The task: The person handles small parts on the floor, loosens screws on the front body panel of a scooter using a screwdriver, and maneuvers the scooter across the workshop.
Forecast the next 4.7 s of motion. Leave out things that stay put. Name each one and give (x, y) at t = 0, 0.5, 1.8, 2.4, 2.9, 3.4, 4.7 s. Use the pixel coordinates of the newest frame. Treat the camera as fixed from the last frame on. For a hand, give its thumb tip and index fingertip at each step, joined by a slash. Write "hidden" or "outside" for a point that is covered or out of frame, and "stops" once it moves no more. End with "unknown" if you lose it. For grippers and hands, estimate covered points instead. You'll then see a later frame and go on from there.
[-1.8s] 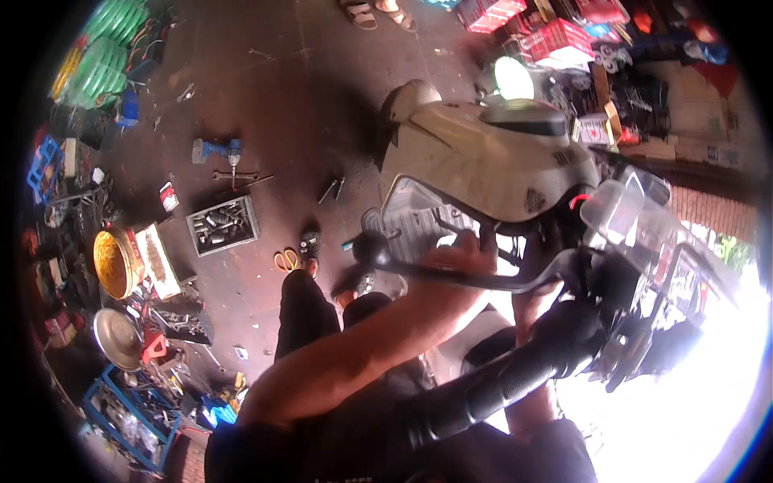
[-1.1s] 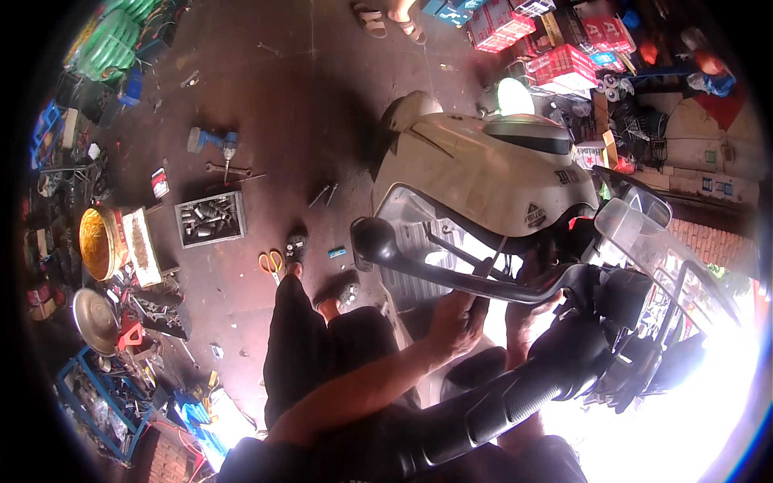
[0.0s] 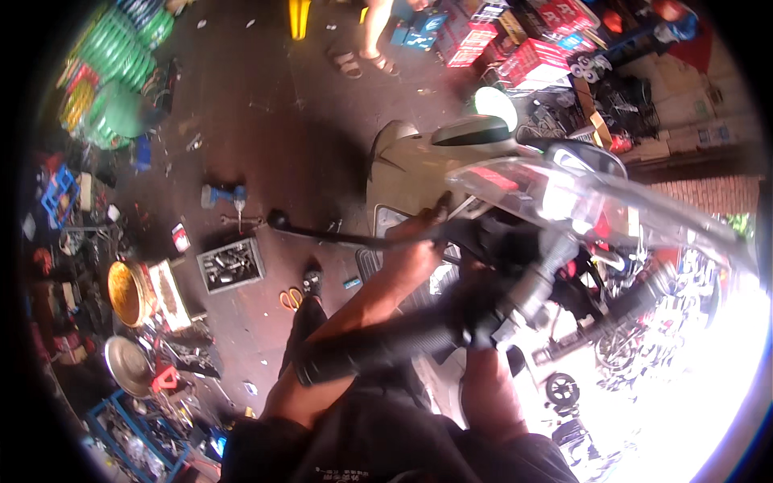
red-handled screwdriver: (452, 214) hidden (417, 157) (430, 162) (412, 170) (378, 270) (405, 327)
white electric scooter: (465, 248) (462, 277) (442, 242) stops
left hand: (453, 232)/(453, 199) (412, 202)/(409, 184) (416, 191)/(418, 140) (420, 196)/(422, 157) (420, 197)/(410, 156) (388, 288)/(382, 265) (413, 271)/(405, 262)
right hand: (476, 269)/(468, 257) (449, 313)/(442, 308) (400, 299)/(394, 291) (409, 272)/(405, 264) (444, 243)/(438, 230) (408, 293)/(389, 282) (409, 350)/(410, 336)

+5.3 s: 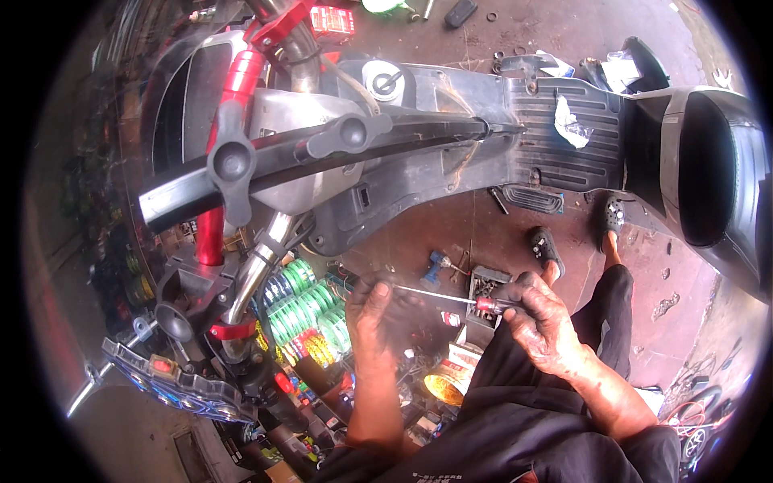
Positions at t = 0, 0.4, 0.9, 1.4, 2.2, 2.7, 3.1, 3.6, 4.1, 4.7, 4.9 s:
red-handled screwdriver: (473, 303) (462, 290) (443, 280) (417, 264) (391, 270) (363, 280) (375, 258) (377, 256) (383, 266) (378, 236) (386, 241)
left hand: (383, 286)/(390, 279) (365, 283)/(385, 268) (355, 229)/(302, 217) (342, 227)/(298, 216) (351, 223)/(303, 211) (353, 222)/(312, 217) (359, 223)/(320, 215) (359, 222)/(321, 216) (357, 222)/(318, 216) stops
right hand: (512, 315)/(498, 299) (502, 299)/(489, 285) (481, 292)/(470, 271) (453, 287)/(450, 253) (430, 302)/(428, 261) (410, 315)/(394, 287) (390, 272)/(419, 271) (406, 283)/(407, 256) (400, 291)/(422, 263) (396, 244)/(411, 201) (402, 241)/(425, 228)

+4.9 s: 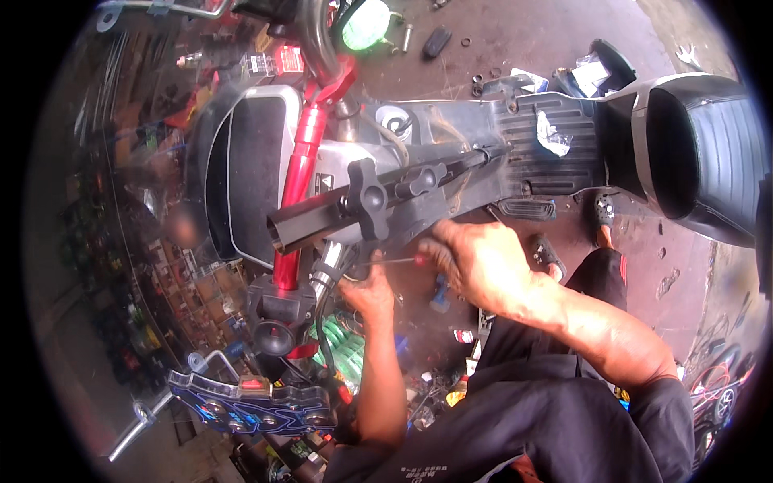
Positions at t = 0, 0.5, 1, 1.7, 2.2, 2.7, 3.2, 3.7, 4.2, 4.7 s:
red-handled screwdriver: (415, 260) (411, 254) (418, 262) (409, 268) (415, 264) (399, 267) (405, 254) (421, 262) stops
left hand: (376, 252)/(340, 253) (379, 253)/(341, 252) (377, 255)/(337, 252) (382, 252)/(341, 248) (380, 254)/(341, 251) (375, 253)/(352, 245) (379, 252)/(340, 249) (404, 288)/(391, 273) (378, 255)/(399, 256) (372, 246)/(396, 253)
right hand: (429, 257)/(446, 245) (431, 258)/(441, 246) (444, 276)/(437, 256) (437, 283)/(423, 263) (436, 275)/(426, 260) (418, 263)/(426, 248) (428, 262)/(419, 243) (419, 241)/(427, 262) (462, 273)/(446, 254) (439, 276)/(442, 256)

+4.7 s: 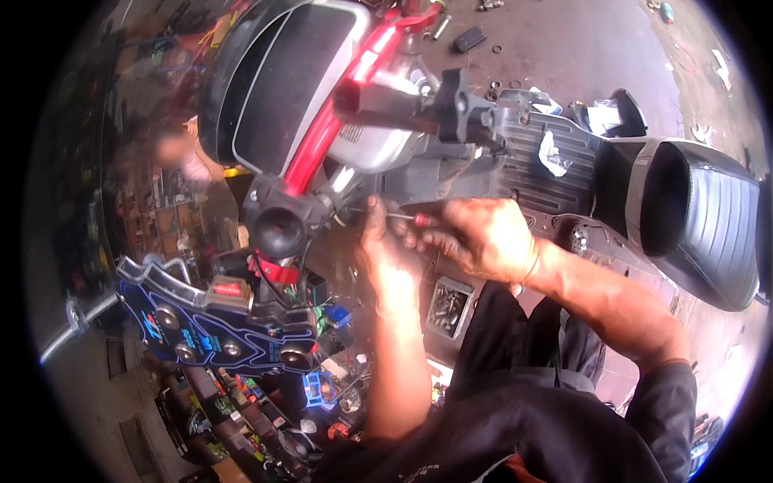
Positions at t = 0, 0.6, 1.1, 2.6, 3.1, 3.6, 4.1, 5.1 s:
red-handled screwdriver: (418, 220) (414, 220) (412, 218) (400, 204) (416, 240) (634, 296) (480, 357) (476, 425)
left hand: (369, 193)/(391, 206) (363, 202)/(389, 214) (357, 196)/(383, 206) (371, 202)/(347, 190) (370, 200)/(342, 193) (371, 188)/(329, 182) (472, 359)/(485, 345) (489, 417)/(490, 418)
right hand: (434, 236)/(440, 219) (428, 209)/(420, 233) (425, 234)/(434, 203) (415, 202)/(428, 209) (430, 242)/(437, 253) (641, 302)/(637, 303) (501, 361)/(507, 344) (561, 309)/(557, 291)

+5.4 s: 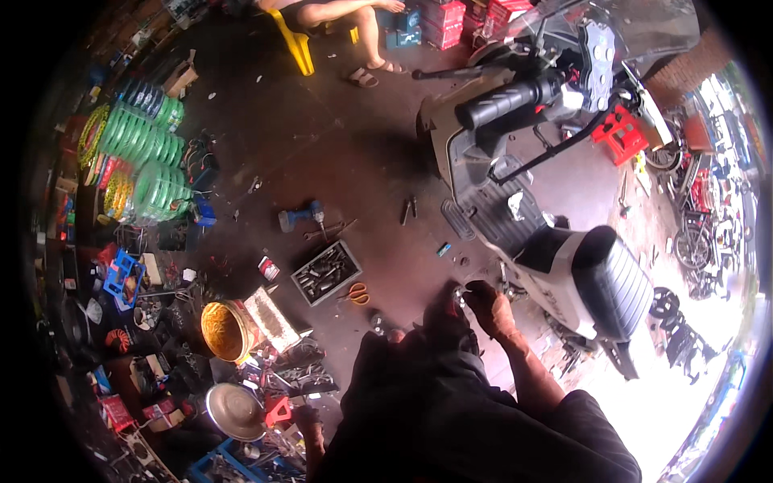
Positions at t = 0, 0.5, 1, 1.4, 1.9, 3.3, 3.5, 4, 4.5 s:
red-handled screwdriver: (302, 398) (290, 372) (307, 368) (324, 363) hidden hidden (269, 319) (268, 275) (287, 190)
white electric scooter: (513, 199) (513, 199) (513, 199) (513, 199) (513, 199) (513, 199) (513, 199) (528, 172) (521, 142)
left hand: (315, 408)/(315, 408) (296, 374)/(294, 374) (303, 392)/(300, 387) (325, 379)/(324, 372) (315, 412)/(312, 411) (273, 360)/(274, 361) (275, 332)/(272, 330) (277, 278)/(276, 273) (285, 202)/(286, 201)
right hand: (469, 299)/(473, 289) (487, 397)/(486, 399) (489, 391)/(485, 391) (488, 429)/(484, 429) (490, 425)/(487, 424) (463, 332)/(462, 335) (504, 231)/(492, 233) (506, 133)/(493, 140) (520, 202)/(506, 197)

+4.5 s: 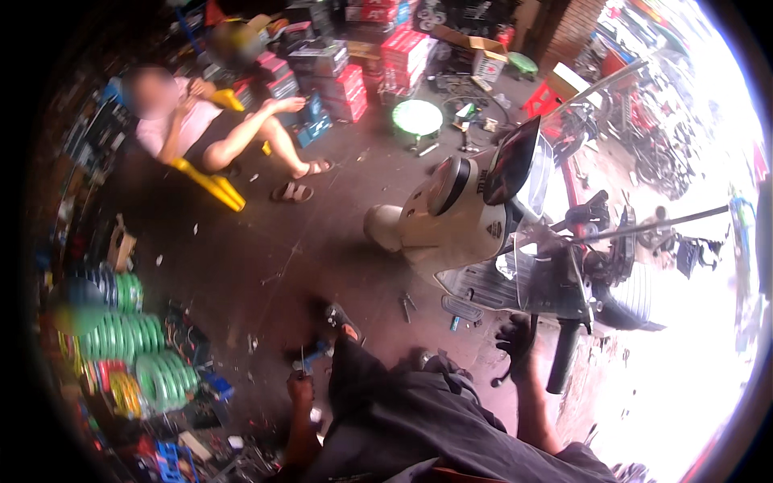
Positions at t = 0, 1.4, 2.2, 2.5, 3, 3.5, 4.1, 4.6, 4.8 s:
red-handled screwdriver: (302, 366) (250, 186) (318, 106) (351, 97) (394, 82) (449, 75) (521, 100) (575, 152) (574, 157)
white electric scooter: (513, 254) (504, 241) (500, 172) (518, 179) (517, 176) (528, 180) (537, 207) (526, 227) (532, 225)
left hand: (308, 378)/(307, 376) (246, 197)/(243, 194) (310, 109)/(310, 108) (343, 99)/(344, 99) (385, 82)/(387, 82) (440, 73)/(441, 73) (513, 97)/(516, 98) (569, 145)/(573, 149) (572, 149)/(573, 154)
right hand: (536, 317)/(521, 314) (511, 277)/(526, 283) (483, 181)/(514, 193) (483, 175)/(515, 199) (500, 180)/(521, 193) (508, 183)/(511, 191) (487, 188)/(489, 205) (482, 195)/(466, 203) (495, 187)/(473, 191)

